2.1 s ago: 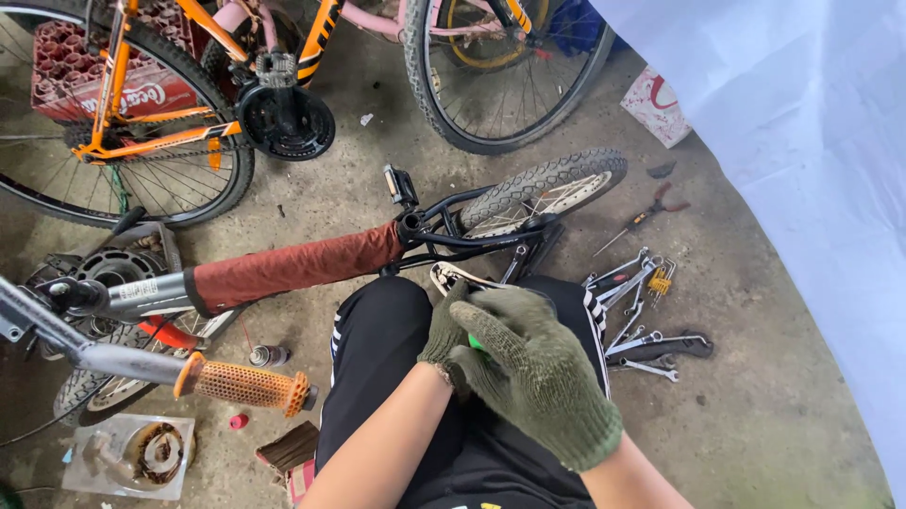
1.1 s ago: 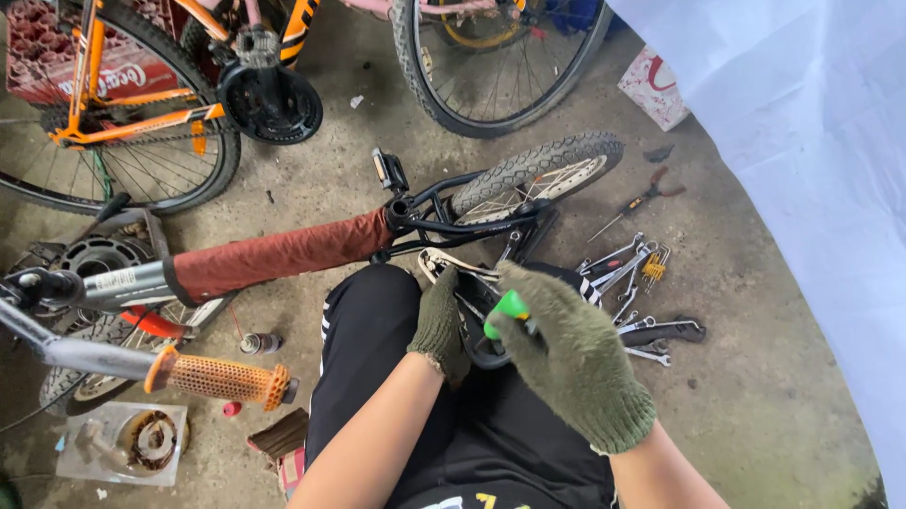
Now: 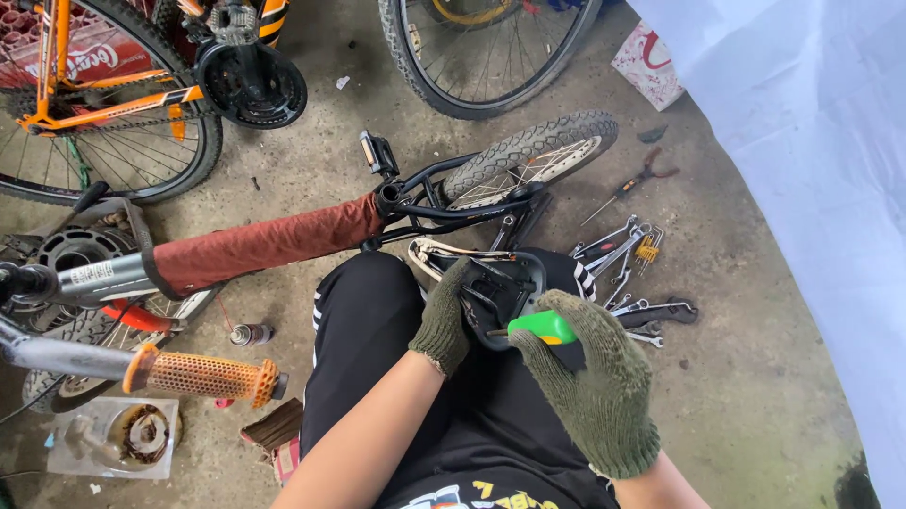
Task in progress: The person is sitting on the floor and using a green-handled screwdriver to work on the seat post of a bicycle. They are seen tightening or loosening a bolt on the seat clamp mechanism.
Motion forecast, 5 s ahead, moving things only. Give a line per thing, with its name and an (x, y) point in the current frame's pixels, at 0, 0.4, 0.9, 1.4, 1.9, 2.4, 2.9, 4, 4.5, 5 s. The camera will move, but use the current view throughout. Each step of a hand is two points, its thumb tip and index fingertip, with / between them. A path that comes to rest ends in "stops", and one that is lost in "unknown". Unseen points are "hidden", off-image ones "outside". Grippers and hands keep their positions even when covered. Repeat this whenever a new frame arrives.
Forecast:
green-handled screwdriver: (537, 328) (527, 341) (525, 332) (515, 333) (517, 331) (515, 332) (495, 353) (500, 346) (506, 342) (509, 331)
left hand: (460, 266)/(474, 265) (456, 267)/(464, 267) (458, 267)/(462, 266) (458, 266)/(462, 261) (456, 266)/(465, 266) (457, 267)/(468, 267) (455, 271)/(465, 271) (459, 274)/(472, 274) (459, 275)/(469, 272) (459, 276)/(444, 264)
right hand: (516, 337)/(549, 300) (509, 356)/(536, 317) (515, 346)/(534, 292) (505, 345)/(522, 298) (509, 344)/(525, 290) (491, 347)/(527, 280) (482, 368)/(483, 327) (478, 359)/(492, 308) (484, 357)/(500, 304) (489, 351)/(509, 296)

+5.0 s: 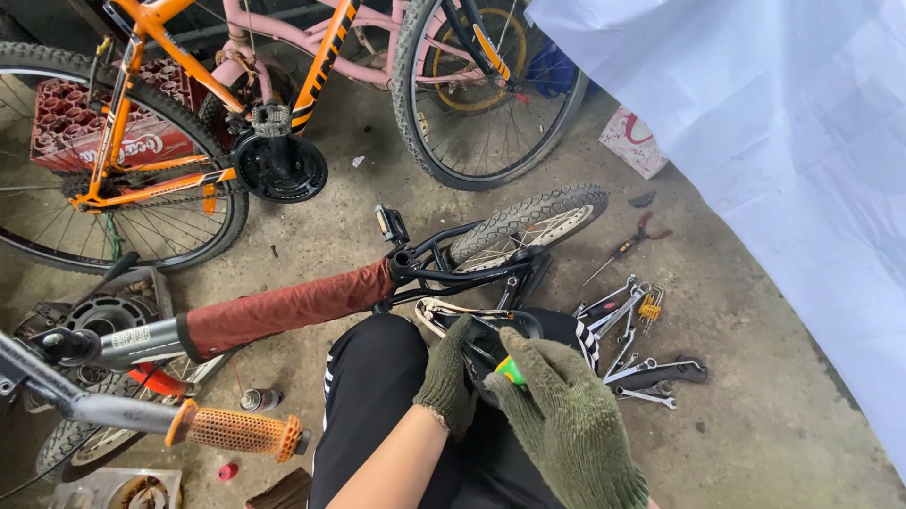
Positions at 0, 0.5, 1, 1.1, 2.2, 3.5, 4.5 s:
green-handled screwdriver: (508, 370) (496, 382) (496, 383) (496, 385) (511, 374) (506, 361) (519, 369)
left hand: (463, 322)/(449, 312) (463, 323)/(464, 315) (461, 323)/(459, 317) (461, 324)/(456, 315) (463, 323)/(438, 307) (461, 307)/(472, 308) (462, 309)/(451, 297)
right hand: (490, 389)/(506, 337) (485, 405)/(485, 351) (494, 402)/(489, 349) (497, 405)/(485, 355) (493, 385)/(503, 333) (498, 379)/(502, 336) (524, 395)/(528, 341)

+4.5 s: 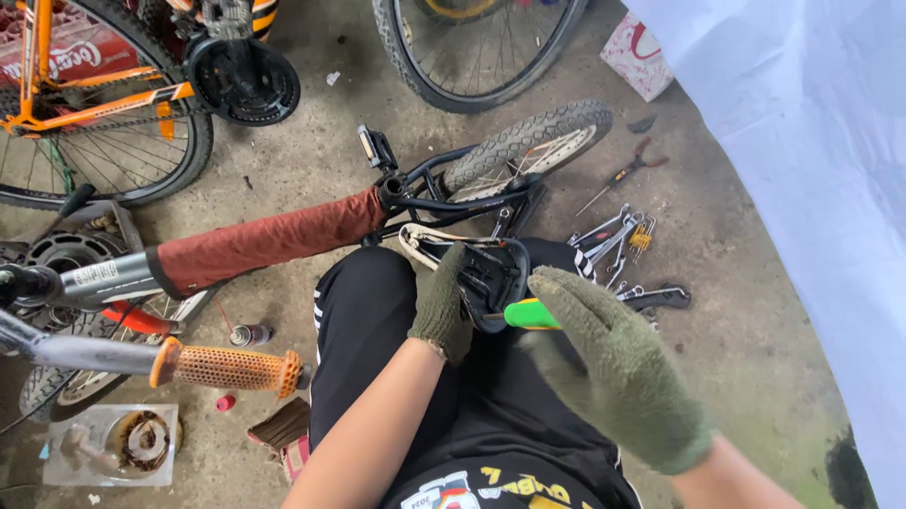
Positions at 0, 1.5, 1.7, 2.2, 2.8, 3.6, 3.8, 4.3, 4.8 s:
green-handled screwdriver: (527, 314) (514, 285) (508, 285) (509, 277) (513, 273) (525, 273) (510, 284) (515, 278) (523, 267)
left hand: (458, 252)/(444, 240) (451, 246)/(457, 243) (450, 246)/(452, 242) (448, 246)/(456, 247) (447, 246)/(454, 246) (446, 246)/(455, 244) (444, 245)/(450, 244) (463, 231)/(448, 243) (448, 243)/(452, 245)
right hand: (532, 340)/(538, 284) (504, 290)/(518, 244) (512, 294)/(509, 246) (519, 287)/(512, 229) (493, 285)/(499, 239) (506, 283)/(526, 233) (511, 297)/(509, 249) (507, 278)/(518, 234) (505, 262)/(532, 225)

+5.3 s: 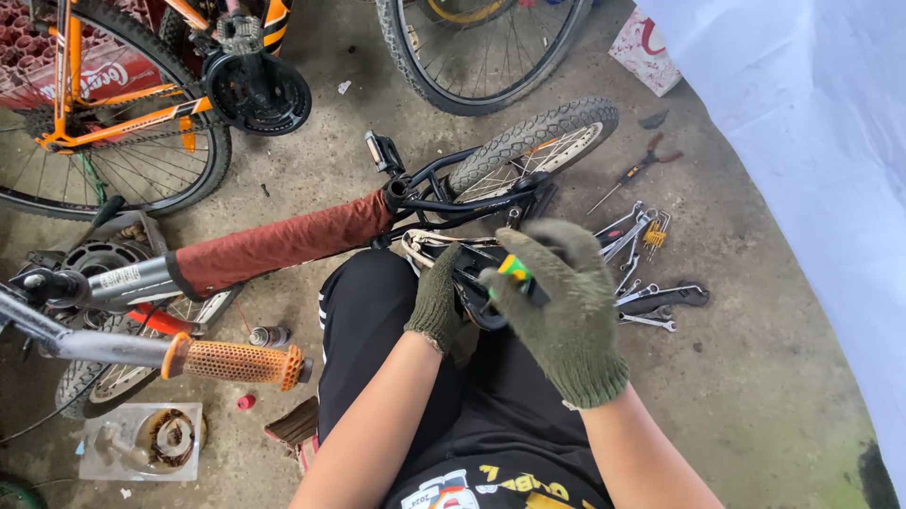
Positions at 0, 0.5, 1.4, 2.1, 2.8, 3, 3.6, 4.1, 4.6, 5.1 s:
green-handled screwdriver: (511, 273) (516, 277) (499, 280) (494, 288) (500, 282) (491, 290) (502, 289) (517, 290) (527, 284) (535, 282)
black bicycle saddle with white rails: (473, 273) (475, 274) (470, 273) (467, 275) (472, 274) (470, 274) (478, 275) (485, 278) (486, 276) (493, 270)
right hand: (492, 272)/(502, 230) (496, 280)/(508, 232) (482, 285)/(487, 247) (473, 291)/(472, 255) (482, 289)/(491, 246) (477, 299)/(484, 255) (488, 291)/(505, 259) (515, 292)/(523, 256) (531, 289)/(537, 249) (539, 293)/(545, 249)

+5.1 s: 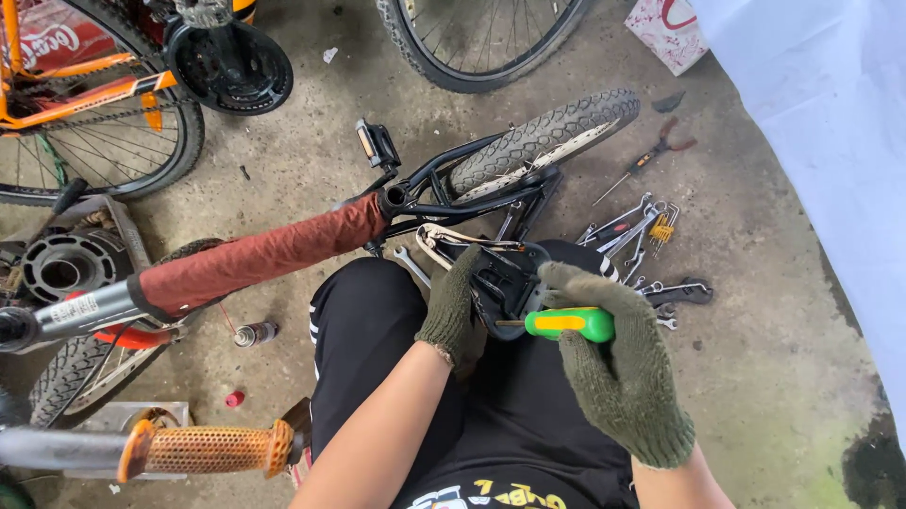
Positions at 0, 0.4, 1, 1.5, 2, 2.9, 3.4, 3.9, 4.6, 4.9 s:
green-handled screwdriver: (559, 324) (569, 312) (560, 291) (539, 289) (550, 309) (535, 312) (533, 314) (536, 318) (557, 321) (523, 333)
left hand: (470, 253)/(479, 249) (472, 249)/(476, 240) (474, 246)/(480, 239) (473, 247)/(481, 244) (470, 249)/(479, 247) (493, 235)/(481, 246) (476, 245)/(480, 249) (470, 254)/(476, 246) (487, 247)/(473, 243) (492, 244)/(474, 251)
right hand: (561, 334)/(573, 290) (550, 316)/(638, 242) (561, 298)/(594, 248) (527, 305)/(549, 255) (540, 312)/(553, 258) (516, 318)/(542, 260) (539, 322)/(524, 275) (540, 326)/(559, 287) (590, 336)/(578, 300) (576, 348)/(537, 325)

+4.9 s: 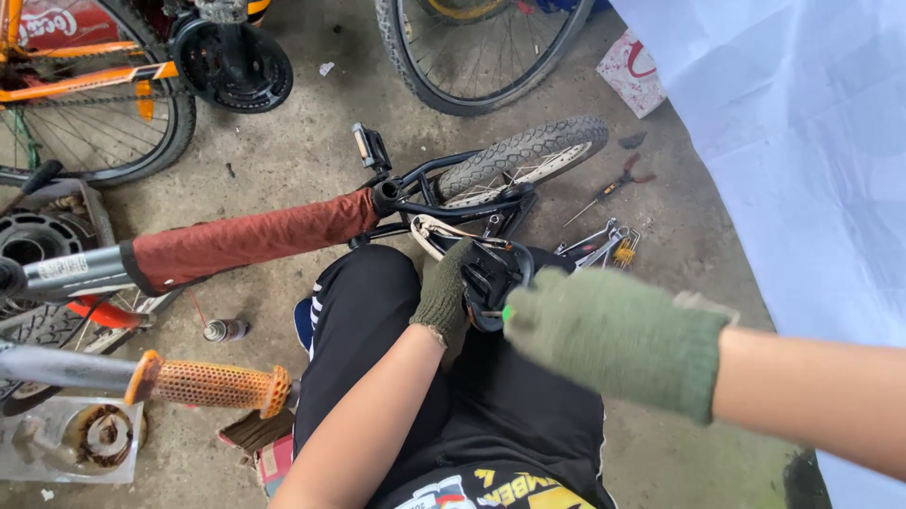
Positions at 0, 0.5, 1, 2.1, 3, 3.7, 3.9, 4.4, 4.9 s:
green-handled screwdriver: (507, 314) (512, 305) (517, 293) hidden (550, 297) (536, 277) (534, 276) (528, 265) (511, 245)
black bicycle saddle with white rails: (484, 273) (483, 275) (478, 271) (472, 265) (476, 272) (467, 270) (465, 269) (463, 270) (455, 272)
left hand: (481, 235)/(461, 246) (487, 235)/(460, 237) (475, 240)/(463, 243) (481, 233)/(466, 240) (473, 227)/(466, 243) (454, 229)/(455, 241) (454, 235)/(456, 241) (456, 230)/(453, 240) (448, 237)/(450, 242)
right hand: (554, 329)/(520, 307) (556, 306)/(548, 312) (520, 281)/(519, 255) (516, 322)/(500, 319) (552, 305)/(550, 280) (520, 270)/(535, 222) (523, 274)/(544, 228) (525, 259)/(539, 212) (481, 260)/(507, 206)

